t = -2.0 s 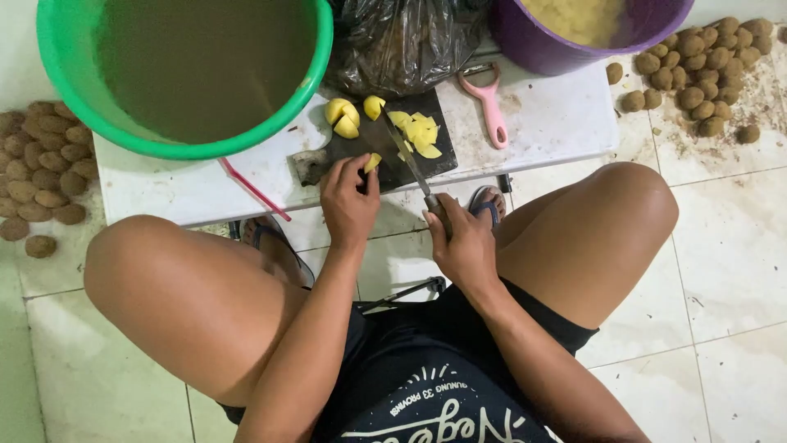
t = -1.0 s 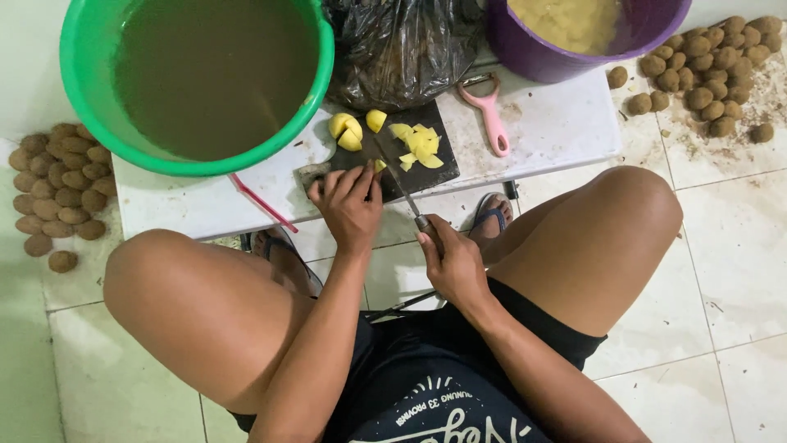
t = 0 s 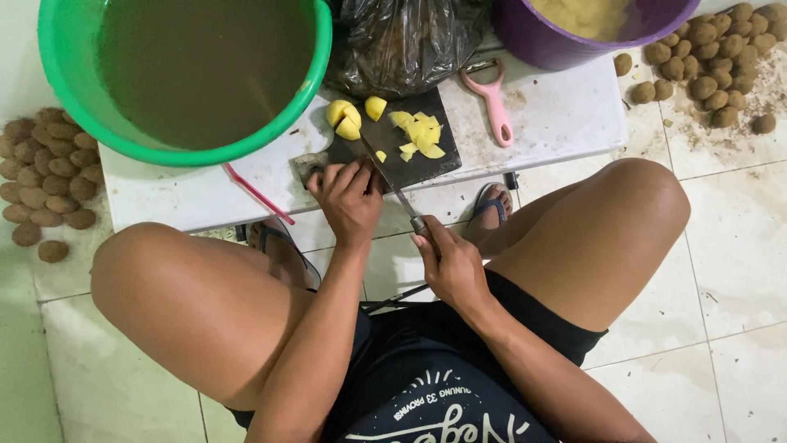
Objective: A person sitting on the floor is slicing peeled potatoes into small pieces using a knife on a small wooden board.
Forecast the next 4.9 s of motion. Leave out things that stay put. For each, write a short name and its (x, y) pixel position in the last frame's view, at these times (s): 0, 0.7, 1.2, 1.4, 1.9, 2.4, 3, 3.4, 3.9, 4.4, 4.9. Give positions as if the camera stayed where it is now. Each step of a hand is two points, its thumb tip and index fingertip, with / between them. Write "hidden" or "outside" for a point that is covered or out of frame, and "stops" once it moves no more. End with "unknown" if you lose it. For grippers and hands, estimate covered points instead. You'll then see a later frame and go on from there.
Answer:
kitchen knife with grey handle: (400, 196) (399, 196) (401, 190) (403, 185) (406, 195) (401, 194) (399, 191) (399, 188) (399, 194) (404, 187) (422, 191)
right hand: (418, 236)/(423, 214) (414, 236)/(421, 214) (413, 226)/(421, 208) (415, 222)/(422, 205) (424, 233)/(427, 212) (418, 236)/(423, 215) (414, 229)/(419, 209) (413, 221)/(419, 205) (412, 230)/(417, 217) (419, 223)/(423, 215) (435, 230)/(441, 210)

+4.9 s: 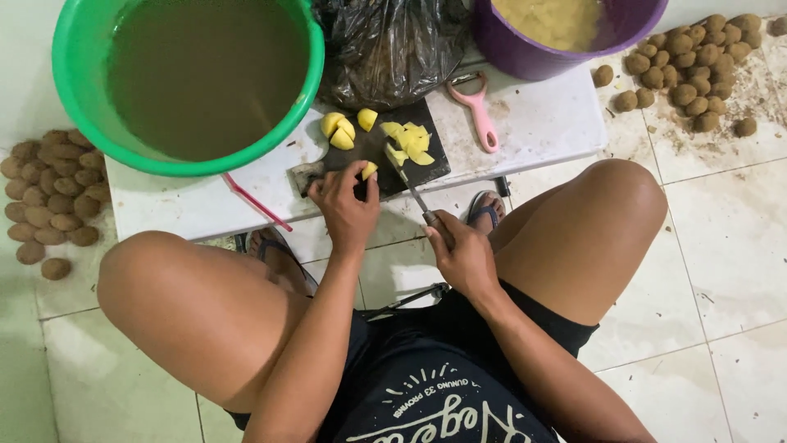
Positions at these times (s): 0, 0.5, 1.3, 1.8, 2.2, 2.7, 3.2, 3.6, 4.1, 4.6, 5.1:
kitchen knife with grey handle: (416, 196) (429, 185) (435, 198) (405, 207) (404, 208) (401, 207) (404, 207) (402, 208) (400, 207) (401, 201) (404, 206)
left hand: (374, 171)/(366, 162) (400, 189)/(418, 178) (374, 169)/(371, 155) (374, 172)/(367, 165) (372, 174)/(367, 166) (370, 176)/(367, 173) (369, 176)/(367, 174) (370, 176)/(368, 175) (364, 175)/(367, 171) (369, 171)/(371, 161) (371, 171)/(371, 170)
right hand: (429, 232)/(435, 214) (443, 228)/(453, 204) (446, 236)/(453, 216) (418, 246)/(424, 225) (419, 246)/(426, 226) (416, 246)/(423, 225) (419, 244)/(426, 221) (415, 248)/(423, 226) (414, 242)/(421, 224) (410, 237)/(420, 220) (419, 244)/(425, 227)

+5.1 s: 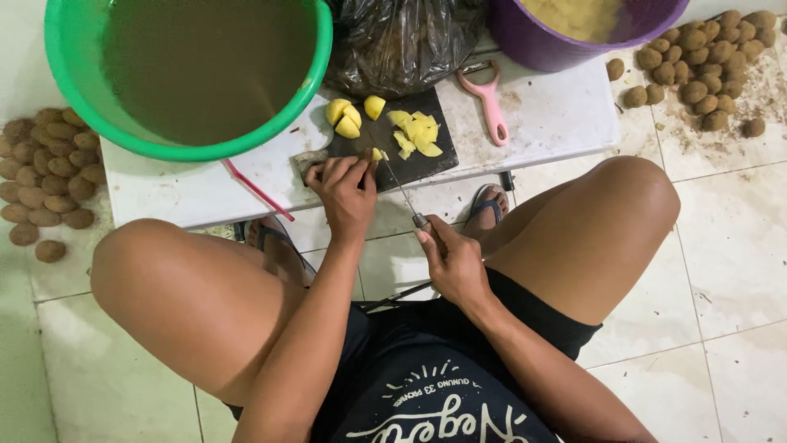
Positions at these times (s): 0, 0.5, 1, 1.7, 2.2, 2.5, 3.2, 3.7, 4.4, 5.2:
kitchen knife with grey handle: (406, 197) (399, 195) (397, 187) (402, 194) (403, 192) (406, 188) (438, 173) (467, 190) (422, 199) (407, 206)
left hand: (372, 160)/(372, 159) (367, 162)/(370, 162) (367, 161)/(371, 154) (369, 159)/(372, 152) (373, 157)/(376, 147) (374, 157)/(374, 147) (425, 170)/(424, 152) (398, 157)/(378, 123) (372, 156)/(370, 147) (377, 156)/(373, 160)
right hand: (421, 236)/(426, 219) (414, 232)/(423, 214) (408, 224)/(417, 208) (413, 228)/(422, 212) (413, 230)/(423, 214) (422, 225)/(429, 211) (451, 212)/(462, 186) (485, 242)/(496, 212) (436, 237)/(444, 215) (421, 240)/(426, 225)

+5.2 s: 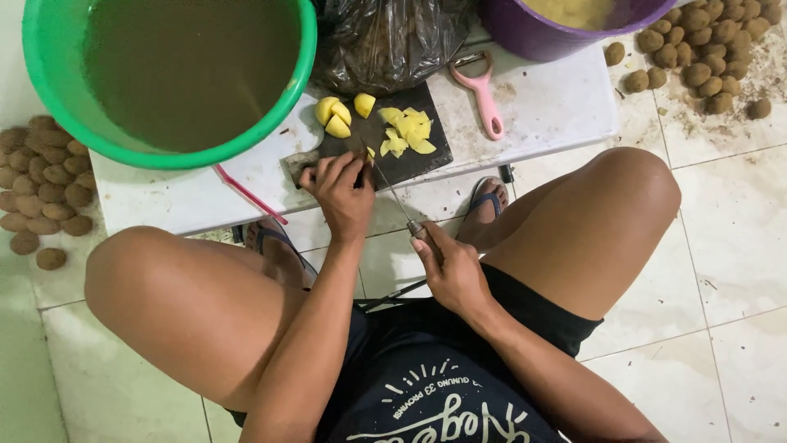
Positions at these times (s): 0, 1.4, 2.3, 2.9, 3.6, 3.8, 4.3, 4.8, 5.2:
kitchen knife with grey handle: (402, 207) (407, 198) (408, 202) (402, 198) (397, 194) (396, 188) (397, 191) (412, 203) (401, 202)
left hand: (370, 157)/(367, 161) (361, 156)/(359, 145) (363, 151)/(362, 139) (360, 161)/(366, 147) stops
right hand: (417, 241)/(422, 225) (423, 237)/(428, 224) (423, 236)/(427, 224) (417, 236)/(422, 220) (411, 232)/(418, 213) (405, 226)/(413, 207) (405, 226)/(412, 209) (426, 240)/(433, 223) (416, 240)/(422, 220)

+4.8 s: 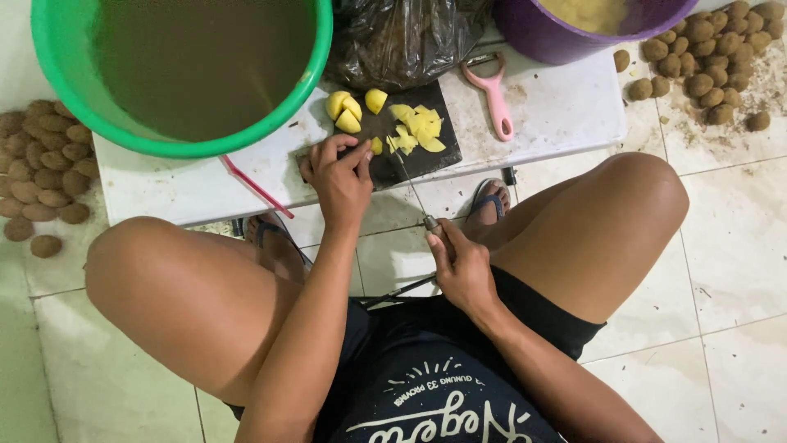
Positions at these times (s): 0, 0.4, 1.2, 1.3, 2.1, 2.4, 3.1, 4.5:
kitchen knife with grey handle: (418, 199) (407, 199) (414, 204) (419, 206) (407, 201) stops
right hand: (431, 238)/(438, 221) (421, 237)/(427, 218) (432, 241)/(434, 239) (436, 244)/(434, 246) (423, 241)/(428, 220) (414, 234)/(423, 215) (416, 237)/(427, 222) (421, 236)/(430, 215)

